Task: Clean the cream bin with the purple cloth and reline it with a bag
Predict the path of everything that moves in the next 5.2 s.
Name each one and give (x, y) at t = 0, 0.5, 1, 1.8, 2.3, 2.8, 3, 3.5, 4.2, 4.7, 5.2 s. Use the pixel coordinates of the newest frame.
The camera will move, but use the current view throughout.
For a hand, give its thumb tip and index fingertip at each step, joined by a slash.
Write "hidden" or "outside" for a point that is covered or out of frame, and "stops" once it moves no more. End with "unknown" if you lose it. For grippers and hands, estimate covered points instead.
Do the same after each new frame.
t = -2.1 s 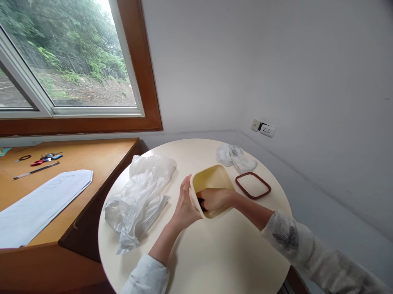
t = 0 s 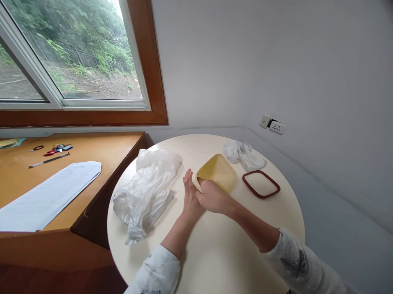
cream plastic bin: hidden (217, 182) (218, 184) (220, 176) (207, 178) (215, 180) (212, 179) (214, 170) (213, 176) (214, 177) (202, 171)
purple cloth: hidden (213, 196) (212, 188) (215, 191) (200, 194) (206, 185) (206, 191) (206, 184) (213, 186) (212, 184) hidden
right hand: (197, 191)/(192, 184) (211, 195)/(219, 206) (210, 197)/(213, 203) (225, 196)/(217, 192) (199, 201)/(202, 205) (206, 199)/(203, 198) (213, 199)/(214, 200) (214, 190)/(206, 190) (216, 191)/(217, 197) (217, 190)/(216, 187) unknown

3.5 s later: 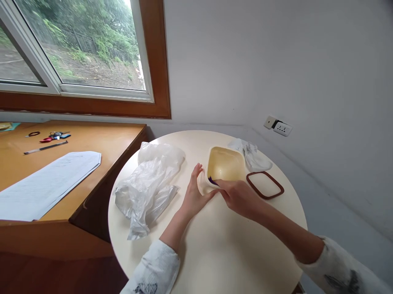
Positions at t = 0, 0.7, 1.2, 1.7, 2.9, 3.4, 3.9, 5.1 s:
cream plastic bin: (223, 168) (221, 174) (222, 175) (210, 168) hidden (209, 171) hidden (217, 153)
purple cloth: (213, 181) (219, 184) (218, 182) hidden (214, 184) (240, 149) (244, 182) (219, 188)
left hand: (218, 192)/(200, 165) (216, 192)/(205, 168) (217, 195)/(203, 168) (214, 190)/(191, 164) unknown
right hand: (222, 188)/(213, 188) (223, 189)/(224, 195) (223, 188)/(222, 185) unknown

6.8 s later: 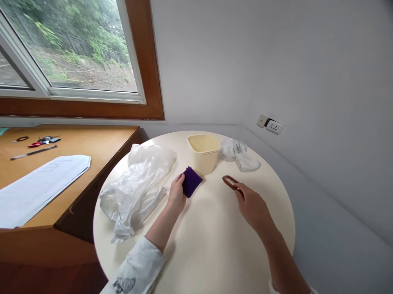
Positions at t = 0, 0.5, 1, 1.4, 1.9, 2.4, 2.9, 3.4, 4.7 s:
purple cloth: (191, 181) (198, 159) (191, 152) (185, 149) (189, 152) (187, 153) (197, 156) (165, 150) (215, 197)
brown bin rim ring: (233, 184) (204, 174) (199, 162) (202, 155) (199, 161) (210, 151) (220, 146) (233, 170) (238, 181)
left hand: (185, 174)/(189, 172) (199, 142)/(202, 154) (187, 138)/(194, 154) (176, 135)/(187, 150) (187, 138)/(190, 157) (183, 136)/(190, 151) (185, 149)/(191, 152) (159, 143)/(161, 147) (211, 195)/(217, 185)
right hand: (239, 191)/(233, 188) (204, 155)/(208, 160) (207, 143)/(214, 156) (221, 145)/(216, 155) (209, 141)/(211, 155) (223, 150)/(225, 161) (222, 151)/(226, 161) (241, 178)/(239, 182) (217, 193)/(217, 182)

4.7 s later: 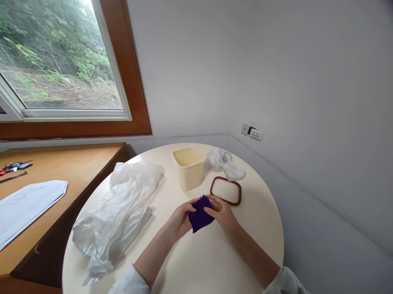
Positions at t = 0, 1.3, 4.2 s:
purple cloth: (201, 213) (252, 214) (252, 214)
large white plastic bag: (117, 216) (117, 216) (172, 190)
left hand: (197, 211)/(204, 200) (190, 203)/(183, 210) (169, 197)/(170, 202)
right hand: (204, 208)/(205, 196) (218, 210)/(221, 214) (226, 153)/(225, 159)

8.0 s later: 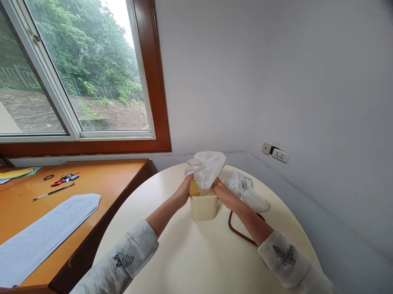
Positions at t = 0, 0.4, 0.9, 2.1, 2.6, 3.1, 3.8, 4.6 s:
large white plastic bag: (207, 169) (201, 189) (194, 200) (202, 238) (201, 234) (200, 234) (203, 240) (203, 242)
left hand: (196, 173)/(202, 173) (185, 190)/(194, 188) (173, 201)/(183, 196) (148, 249)/(146, 241) (153, 217)/(157, 209) (177, 201)/(171, 210) (179, 211)/(174, 216) (181, 260)/(182, 267)
right hand: (209, 182)/(208, 172) (209, 200)/(205, 188) (225, 193)/(214, 194) (252, 236)/(249, 238) (254, 206)/(252, 198) (224, 211)/(221, 209) (224, 206)/(225, 206) (221, 249)/(225, 240)

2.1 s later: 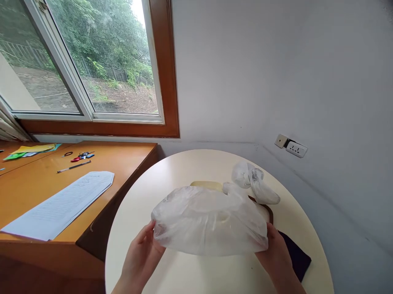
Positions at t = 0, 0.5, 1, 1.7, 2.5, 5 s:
left hand: (159, 224)/(158, 217) (164, 197)/(167, 190) (188, 184)/(182, 192) (188, 194)/(183, 198) (190, 238)/(191, 243) (199, 227)/(195, 213)
right hand: (260, 224)/(257, 226) (265, 196)/(264, 189) (234, 198)/(231, 196) (232, 194)/(233, 194) (228, 232)/(232, 225) (216, 219)/(214, 221)

